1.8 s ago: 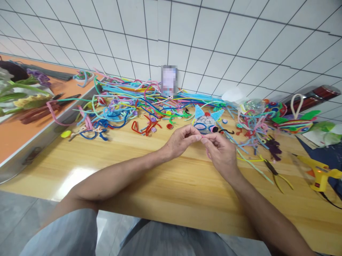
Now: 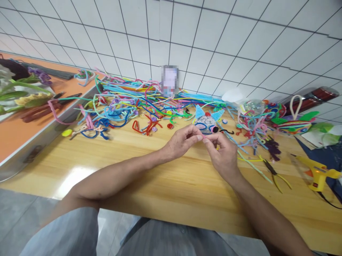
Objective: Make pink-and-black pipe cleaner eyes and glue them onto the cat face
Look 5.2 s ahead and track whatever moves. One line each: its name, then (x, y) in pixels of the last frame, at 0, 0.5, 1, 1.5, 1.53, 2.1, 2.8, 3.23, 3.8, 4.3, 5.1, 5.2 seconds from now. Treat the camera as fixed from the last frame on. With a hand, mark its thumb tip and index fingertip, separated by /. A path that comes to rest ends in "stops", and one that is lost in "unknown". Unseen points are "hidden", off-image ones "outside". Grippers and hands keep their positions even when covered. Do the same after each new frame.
pink pipe cleaner: (203, 138) (202, 138) (203, 138) (203, 137) (203, 137) (204, 139) (202, 137) (203, 137) (209, 121) (207, 124) stops
left hand: (203, 136)/(200, 139) (201, 135)/(199, 139) (201, 136)/(199, 140) (201, 136)/(200, 138) (201, 136)/(200, 139) (202, 138)/(201, 140) (201, 137)/(200, 140) (202, 136)/(202, 138) (208, 121)/(207, 124) (207, 122)/(204, 125) (210, 124)/(206, 128) (209, 123)/(205, 128)
right hand: (205, 138)/(204, 142) (202, 138)/(201, 141) (204, 139)/(201, 142) (203, 138)/(202, 141) (203, 138)/(202, 142) (204, 139)/(203, 142) (203, 138)/(202, 142) (206, 137)/(203, 140) (212, 122)/(210, 127) (210, 124)/(208, 129) stops

